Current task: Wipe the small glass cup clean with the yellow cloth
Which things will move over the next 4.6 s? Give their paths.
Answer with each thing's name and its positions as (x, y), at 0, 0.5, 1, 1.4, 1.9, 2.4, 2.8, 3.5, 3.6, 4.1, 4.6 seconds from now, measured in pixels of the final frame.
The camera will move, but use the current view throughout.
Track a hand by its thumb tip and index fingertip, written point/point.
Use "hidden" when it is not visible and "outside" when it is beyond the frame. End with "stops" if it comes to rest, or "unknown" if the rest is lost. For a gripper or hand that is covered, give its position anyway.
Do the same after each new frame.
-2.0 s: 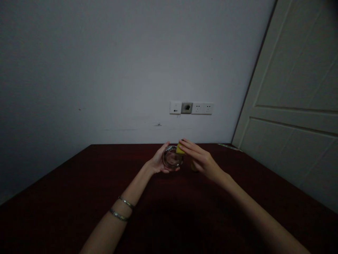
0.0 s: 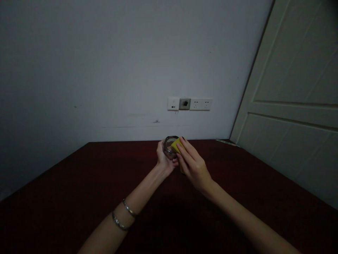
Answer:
small clear glass cup: (175, 147) (178, 145) (173, 147) (177, 154) (174, 158) (178, 151) (178, 149) (173, 150) (172, 150) (176, 158) (171, 150)
yellow cloth with black trim: (177, 146) (168, 147) (170, 152) (185, 151) (173, 148) (184, 151) (185, 150) (189, 153) (187, 152) (173, 145) (179, 145)
right hand: (181, 158)/(176, 143) (169, 159)/(160, 150) (176, 163)/(165, 152) (186, 149)/(179, 140) (179, 160)/(167, 151) (176, 168)/(168, 159) (179, 169)/(170, 161) (190, 170)/(178, 162) (191, 167)/(180, 159) (180, 157)/(168, 149) (187, 156)/(178, 143)

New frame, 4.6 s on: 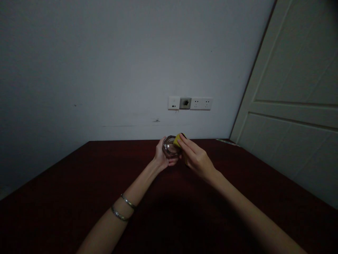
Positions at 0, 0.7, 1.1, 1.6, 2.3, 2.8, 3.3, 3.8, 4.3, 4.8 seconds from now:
yellow cloth with black trim: (178, 142) (174, 146) (170, 141) (170, 142) (169, 145) (169, 143) (173, 139) stops
left hand: (166, 138)/(179, 150) (164, 137)/(174, 141) (166, 136)/(175, 147) (166, 137)/(173, 143) (165, 137)/(172, 142) unknown
right hand: (186, 152)/(177, 139) (179, 162)/(168, 152) (173, 150)/(166, 141) (171, 153)/(165, 143) (169, 157)/(162, 148) (171, 154)/(164, 145) (175, 147)/(169, 138) (177, 147)/(169, 137) (178, 148)/(171, 138) (177, 150)/(170, 140)

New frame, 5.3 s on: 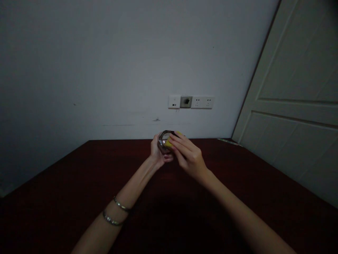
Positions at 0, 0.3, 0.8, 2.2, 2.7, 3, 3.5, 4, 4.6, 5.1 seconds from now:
small clear glass cup: (166, 141) (166, 139) (169, 147) (167, 139) (167, 139) (169, 140) (172, 141) (175, 145) (173, 144) (172, 140)
yellow cloth with black trim: (172, 140) (167, 146) (172, 143) (170, 145) (171, 144) (176, 144) (185, 144) (183, 141) (183, 144) (180, 143)
right hand: (174, 151)/(166, 141) (169, 157)/(161, 148) (175, 151)/(167, 142) (171, 157)/(164, 144) (173, 157)/(167, 143) (177, 155)/(168, 141) (185, 139)/(183, 127) (178, 134)/(176, 129) (179, 134)/(175, 134) (180, 133)/(177, 133)

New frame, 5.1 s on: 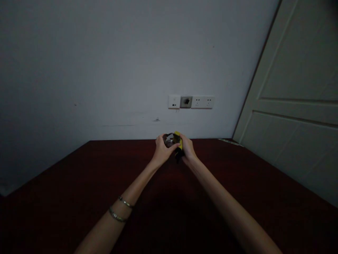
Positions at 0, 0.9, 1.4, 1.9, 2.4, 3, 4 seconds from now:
yellow cloth with black trim: (180, 144) (185, 144) (182, 142) (188, 141) (183, 141) (187, 141) (187, 141)
left hand: (179, 144)/(167, 135) (181, 149)/(176, 139) (181, 147)/(171, 136) (181, 150)/(175, 137) (180, 145)/(170, 135) (183, 148)/(178, 138) (182, 147)/(174, 135)
right hand: (179, 134)/(176, 134) (181, 134)/(177, 136) (181, 134)/(179, 133) (183, 131)/(180, 132) (183, 129)/(179, 131) (187, 129)/(181, 132) (187, 130)/(181, 132)

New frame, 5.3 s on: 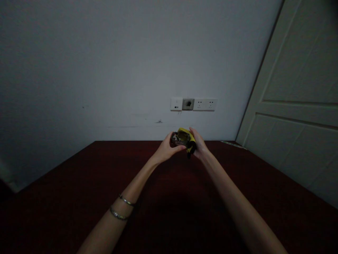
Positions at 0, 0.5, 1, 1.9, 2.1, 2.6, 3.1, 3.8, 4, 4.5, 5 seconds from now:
small clear glass cup: (180, 140) (175, 137) (179, 138) (183, 136) (181, 139) (174, 136) (183, 138) (180, 134) (184, 134) (178, 134) (181, 133)
yellow cloth with black trim: (190, 140) (184, 142) (192, 141) (194, 138) (192, 139) (185, 139) (194, 138) (192, 135) (196, 135) (190, 134) (193, 134)
left hand: (185, 148)/(180, 135) (179, 146)/(176, 133) (183, 143)/(178, 132) (184, 140)/(177, 131) (186, 143)/(184, 135) (181, 141)/(176, 132) (187, 143)/(184, 134) (180, 133)/(177, 129) (184, 138)/(178, 130) (183, 138)/(176, 127) (181, 135)/(174, 129)
right hand: (188, 128)/(184, 132) (183, 131)/(179, 133) (189, 129)/(183, 132) (193, 127)/(185, 131) (191, 127)/(181, 131) (189, 128)/(181, 132) (195, 127)/(186, 132) (197, 125)/(188, 129) (199, 124)/(192, 128) (193, 124)/(184, 127) (196, 123)/(189, 127)

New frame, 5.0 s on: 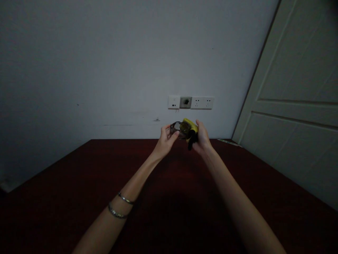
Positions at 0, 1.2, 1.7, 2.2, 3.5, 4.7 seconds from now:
small clear glass cup: (180, 131) (171, 129) (170, 135) (165, 143) (164, 143) (167, 146)
yellow cloth with black trim: (191, 131) (183, 136) (184, 140) (190, 135) (169, 136) (166, 133)
left hand: (180, 133)/(173, 127) (177, 133)/(167, 124) (163, 129)/(169, 130) (160, 137)/(170, 138) (160, 137)/(166, 137) (162, 140)/(169, 141)
right hand: (195, 121)/(188, 124) (186, 123)/(179, 127) (184, 133)/(179, 131) (191, 131)/(188, 128) (177, 144)/(168, 140) (172, 139)/(166, 139)

